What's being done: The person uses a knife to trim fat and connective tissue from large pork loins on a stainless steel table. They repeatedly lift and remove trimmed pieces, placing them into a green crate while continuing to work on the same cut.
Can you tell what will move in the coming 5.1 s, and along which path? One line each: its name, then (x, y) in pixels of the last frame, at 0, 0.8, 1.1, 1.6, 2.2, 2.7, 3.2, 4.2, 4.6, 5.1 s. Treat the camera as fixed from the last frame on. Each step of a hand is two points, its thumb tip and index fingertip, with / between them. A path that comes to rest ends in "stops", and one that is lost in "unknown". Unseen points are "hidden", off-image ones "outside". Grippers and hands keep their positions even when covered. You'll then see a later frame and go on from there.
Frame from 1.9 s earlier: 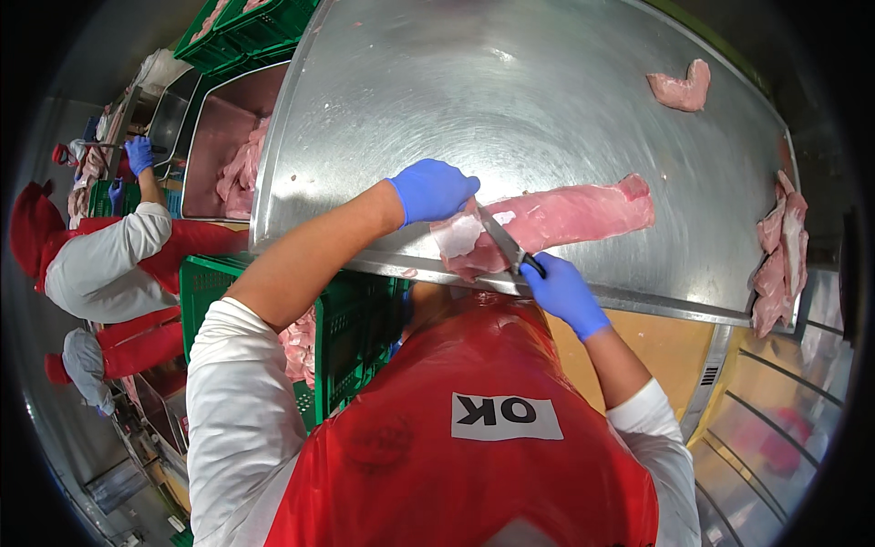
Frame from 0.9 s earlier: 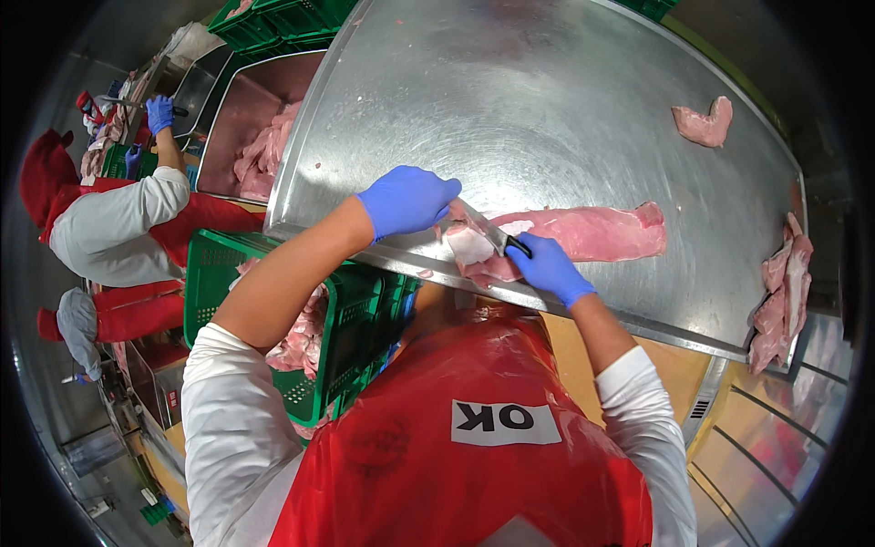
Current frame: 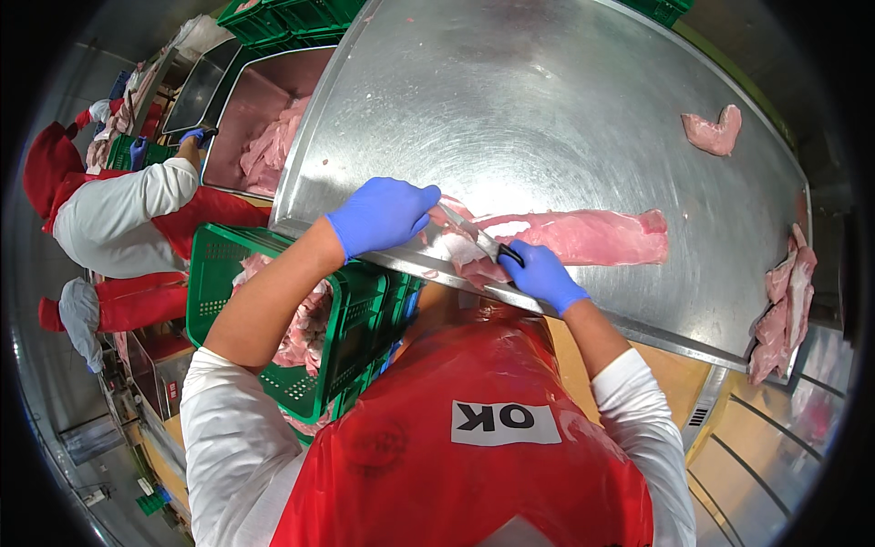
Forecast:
black-handled knife: (487, 243) (467, 244) (486, 262) (480, 262) (498, 247) (576, 238) (556, 250) (521, 234) (518, 237) (493, 235)
long strip of fatty pork trim: (451, 238) (439, 230) (427, 221) (393, 243) (273, 240) hidden hidden hidden hidden hidden
left hand: (423, 217)/(426, 206) (416, 211)/(422, 201) (400, 218)/(406, 206) (359, 243)/(361, 233) (209, 275)/(217, 262) (251, 348)/(229, 334) (403, 280)/(393, 270) (401, 311)/(394, 301) (396, 315)/(389, 306) (383, 314)/(378, 305)
right hand: (509, 262)/(512, 257) (479, 263)/(483, 260) (504, 287)/(507, 281) (503, 282)/(507, 281) (518, 261)/(523, 274) (590, 258)/(591, 269) (574, 265)/(579, 282) (540, 247)/(549, 261) (532, 246)/(541, 260) (513, 246)/(518, 262)

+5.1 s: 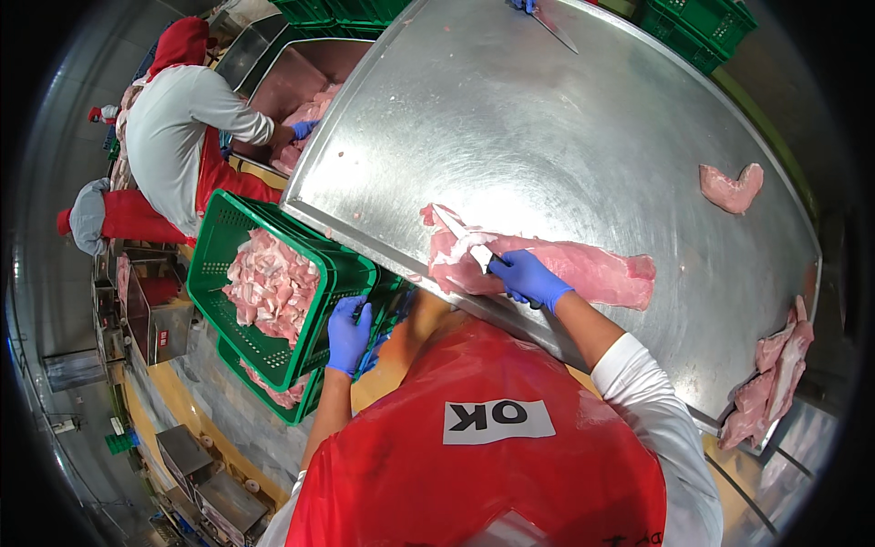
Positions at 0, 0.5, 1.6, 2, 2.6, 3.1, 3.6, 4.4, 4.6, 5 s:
black-handled knife: (481, 253) (489, 271) (472, 262) (462, 267) (499, 295) (581, 297) (489, 286) (529, 302) (569, 289) (559, 300)
small piece of fatty pork trim: hidden hidden hidden hidden hidden (456, 245) (437, 264) (400, 267) (375, 280) hidden
left hand: (366, 306)/(363, 297) (352, 298)/(349, 291) (362, 317)/(359, 311) (357, 318)/(355, 313) (355, 303)/(354, 303) (450, 257)/(443, 248) (423, 261)/(425, 255) (393, 272)/(397, 268) (360, 282)/(362, 276) (231, 295)/(204, 277)
right hand: (498, 267)/(501, 283) (502, 285)/(507, 294) (491, 277)/(501, 289) (479, 286)/(488, 292) (518, 309)/(526, 315) (597, 324)/(595, 330) (511, 304)/(517, 305) (561, 317)/(565, 315) (590, 312)/(589, 320) (579, 328)/(576, 334)

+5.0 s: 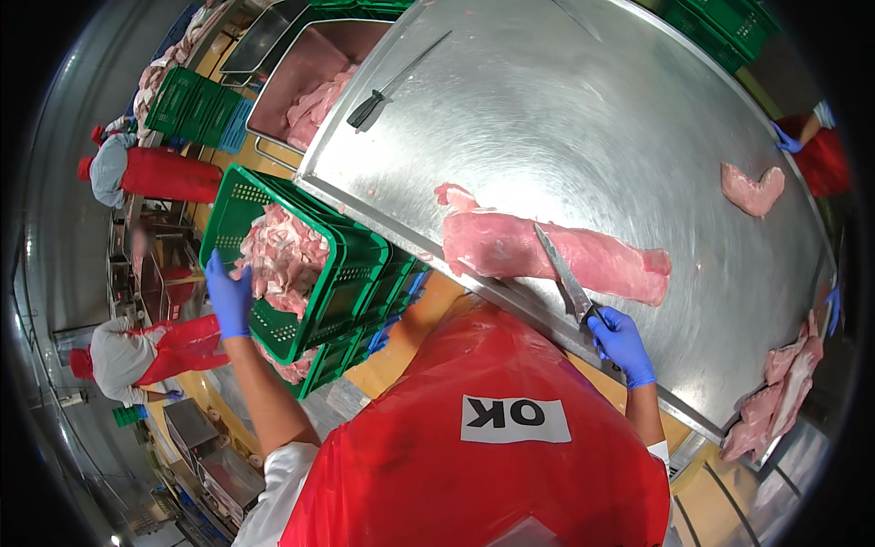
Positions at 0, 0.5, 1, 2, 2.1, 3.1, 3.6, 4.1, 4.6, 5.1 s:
black-handled knife: (573, 289) (604, 312) (613, 321) (622, 316) (622, 320) (646, 270) (600, 269) (600, 284) (604, 263) (589, 247)
long pork loin: (554, 254) (565, 255) (579, 258) (575, 261) (577, 262) (568, 264) (564, 265) (567, 267) (581, 264) (582, 256)
left hand: (242, 266)/(216, 248) (496, 191)/(481, 198) (533, 195)/(528, 198) (557, 235)/(535, 234) (556, 238)/(536, 236) (505, 212)/(498, 212) (514, 240)/(497, 240) (507, 253)/(495, 237) (498, 257)/(502, 229) (491, 263)/(491, 243)
right hand: (590, 320)/(588, 326) (609, 347)/(605, 351) (609, 355)/(604, 360) (617, 354)/(613, 359) (617, 357)/(612, 362) (638, 300)/(634, 301) (601, 296)/(598, 299) (601, 317)/(597, 321) (601, 287)/(598, 293) (589, 278)/(585, 283)

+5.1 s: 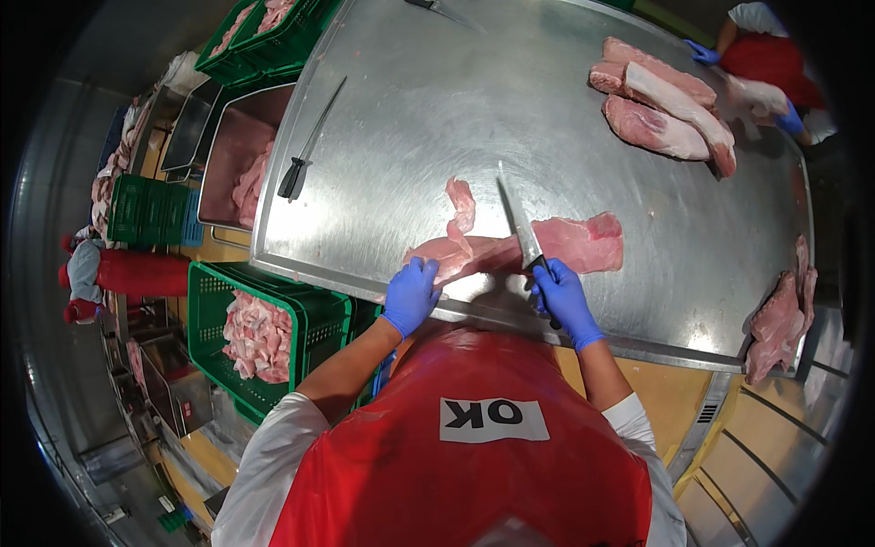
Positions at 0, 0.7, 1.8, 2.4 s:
black-handled knife: (526, 238) (514, 239) (485, 265) (469, 266)
left hand: (440, 285)/(433, 267) (465, 264)/(460, 250) (446, 259)/(446, 253) (430, 257)/(428, 251)
right hand: (536, 267)/(535, 274) (525, 274)/(523, 277) (511, 293)/(510, 292) (494, 293)/(493, 289)

